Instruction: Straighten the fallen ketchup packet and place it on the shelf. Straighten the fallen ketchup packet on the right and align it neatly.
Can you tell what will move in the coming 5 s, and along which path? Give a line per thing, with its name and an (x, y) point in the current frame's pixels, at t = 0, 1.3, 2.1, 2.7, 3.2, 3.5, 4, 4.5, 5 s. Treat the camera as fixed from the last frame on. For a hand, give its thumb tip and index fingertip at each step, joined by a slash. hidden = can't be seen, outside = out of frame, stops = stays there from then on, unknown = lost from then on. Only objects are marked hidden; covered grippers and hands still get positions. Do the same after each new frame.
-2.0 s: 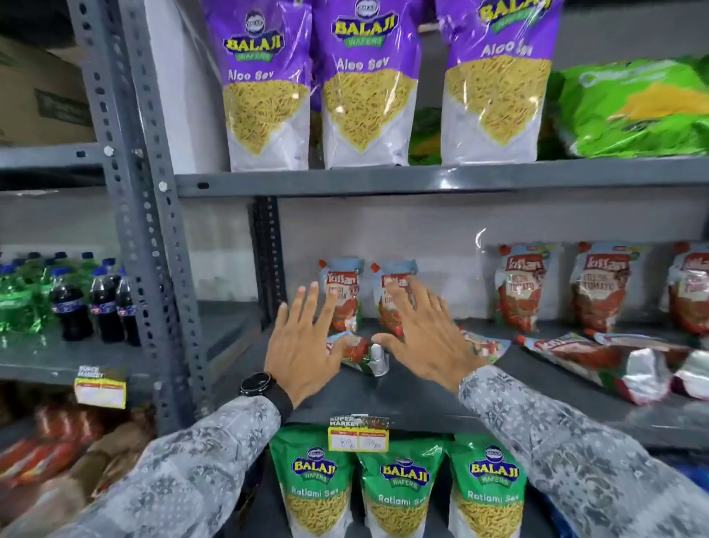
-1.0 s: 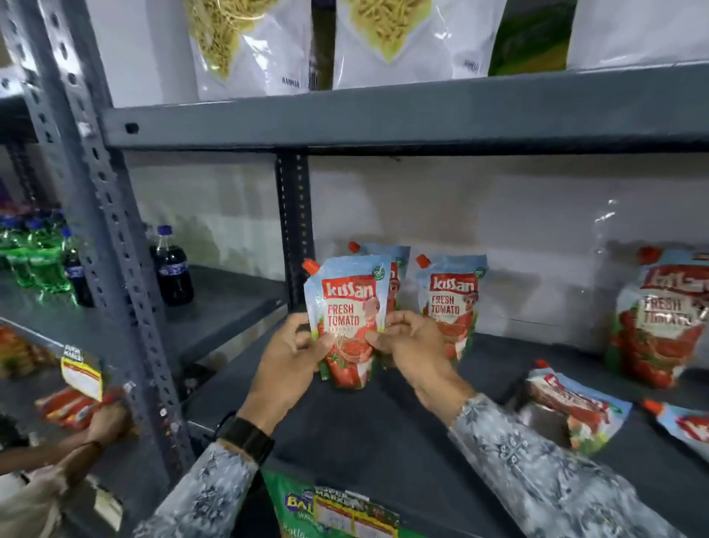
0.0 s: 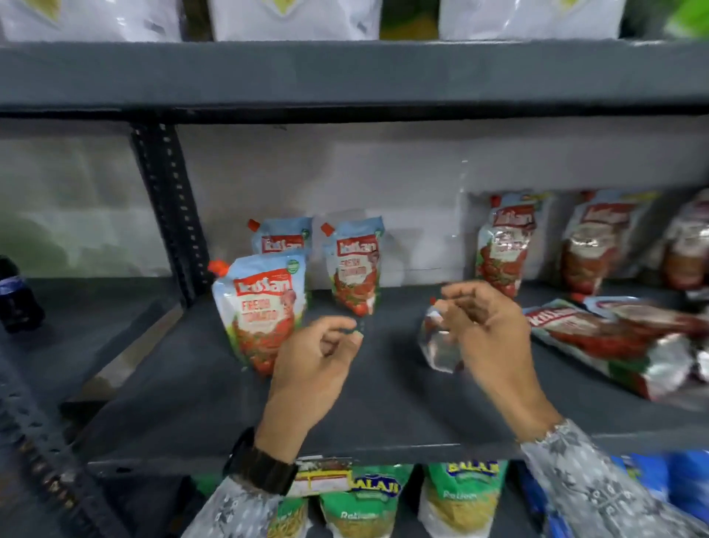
small Kissan ketchup pouch: (440, 339) (414, 305) stops
large Kissan ketchup pouch: (604, 347) (604, 347) (604, 347) (600, 352) (566, 296) (548, 289) (541, 285) stops
large Kissan ketchup pouch: (654, 319) (654, 319) (654, 319) (654, 319) (654, 319) (654, 319) (654, 319) (675, 338) (675, 269)
left hand: (356, 335)/(356, 327) (410, 338)/(394, 315) (552, 351)/(534, 342) (593, 340)/(564, 351) (560, 299)/(533, 280) (547, 300)/(531, 282) (603, 306)/(592, 292) (669, 316)/(629, 336) (678, 286)/(655, 262)
right hand: (442, 308)/(441, 299) (433, 315)/(436, 303) (629, 287)/(618, 277) (610, 322)/(618, 320) (589, 291)/(593, 277) (574, 300)/(565, 285) (708, 291)/(705, 270) outside outside

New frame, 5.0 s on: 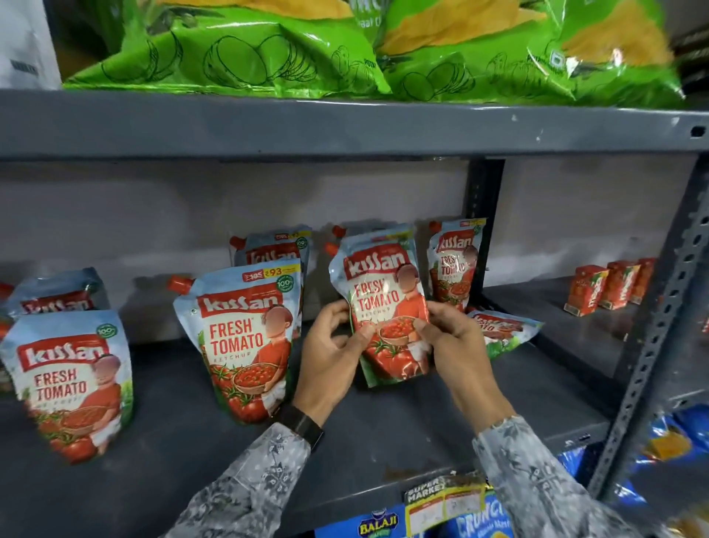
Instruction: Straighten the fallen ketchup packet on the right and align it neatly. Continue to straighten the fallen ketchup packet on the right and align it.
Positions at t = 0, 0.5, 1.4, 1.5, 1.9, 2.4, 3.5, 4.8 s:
large Kissan ketchup pouch: (383, 307) (396, 320) (399, 314) (399, 314) (399, 314) (399, 314) (399, 314) (415, 330)
large Kissan ketchup pouch: (504, 331) (504, 331) (496, 348) (502, 345) (503, 356) (504, 306) (500, 309) (512, 310)
left hand: (372, 327)/(356, 303) (381, 341)/(361, 315) (485, 308)/(464, 329) (490, 311)/(472, 331) (483, 345)/(482, 350) (501, 329)/(485, 305) (519, 352)/(499, 320) (427, 365)/(405, 334)
right hand: (419, 325)/(410, 311) (415, 348)/(416, 322) (515, 338)/(517, 331) (529, 329)/(537, 329) (534, 342)/(538, 336) (538, 305)/(541, 281) (529, 327)/(527, 306) (429, 365)/(425, 338)

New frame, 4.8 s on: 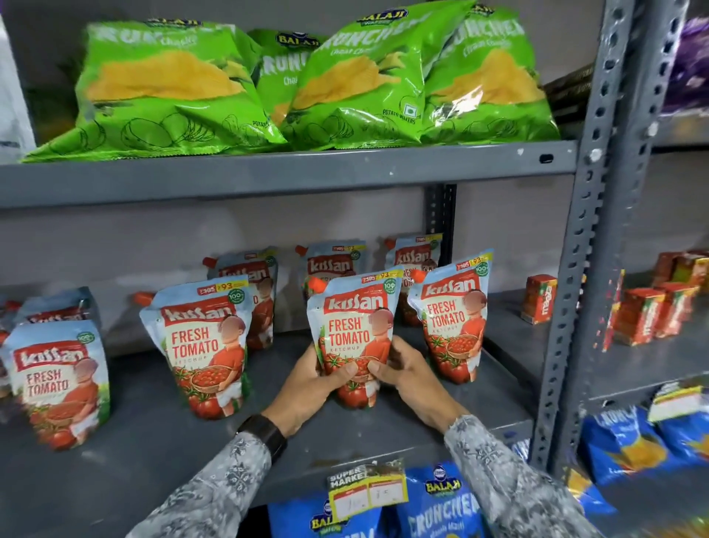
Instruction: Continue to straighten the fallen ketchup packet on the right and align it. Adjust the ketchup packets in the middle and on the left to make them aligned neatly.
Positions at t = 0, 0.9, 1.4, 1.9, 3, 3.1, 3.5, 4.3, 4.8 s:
small Kissan ketchup pouch: hidden (55, 383) (55, 383) (55, 383) (55, 383) (55, 383) (68, 380) (5, 400) outside
large Kissan ketchup pouch: (203, 346) (203, 346) (204, 347) (229, 349) (238, 355) (239, 355) (231, 357) stops
large Kissan ketchup pouch: (354, 336) (352, 337) (369, 338) stops
left hand: (358, 367)/(347, 340) (328, 380)/(313, 349) (186, 389)/(155, 354) (215, 396)/(212, 360) (212, 384)/(217, 372) (200, 392)/(205, 376) (18, 419)/(9, 388) outside outside
right hand: (368, 368)/(369, 344) (378, 375)/(383, 353) (205, 398)/(241, 344) (228, 397)/(245, 353) (249, 405)/(284, 362) (269, 402)/(286, 376) (62, 432)/(115, 380) outside/(37, 399) outside

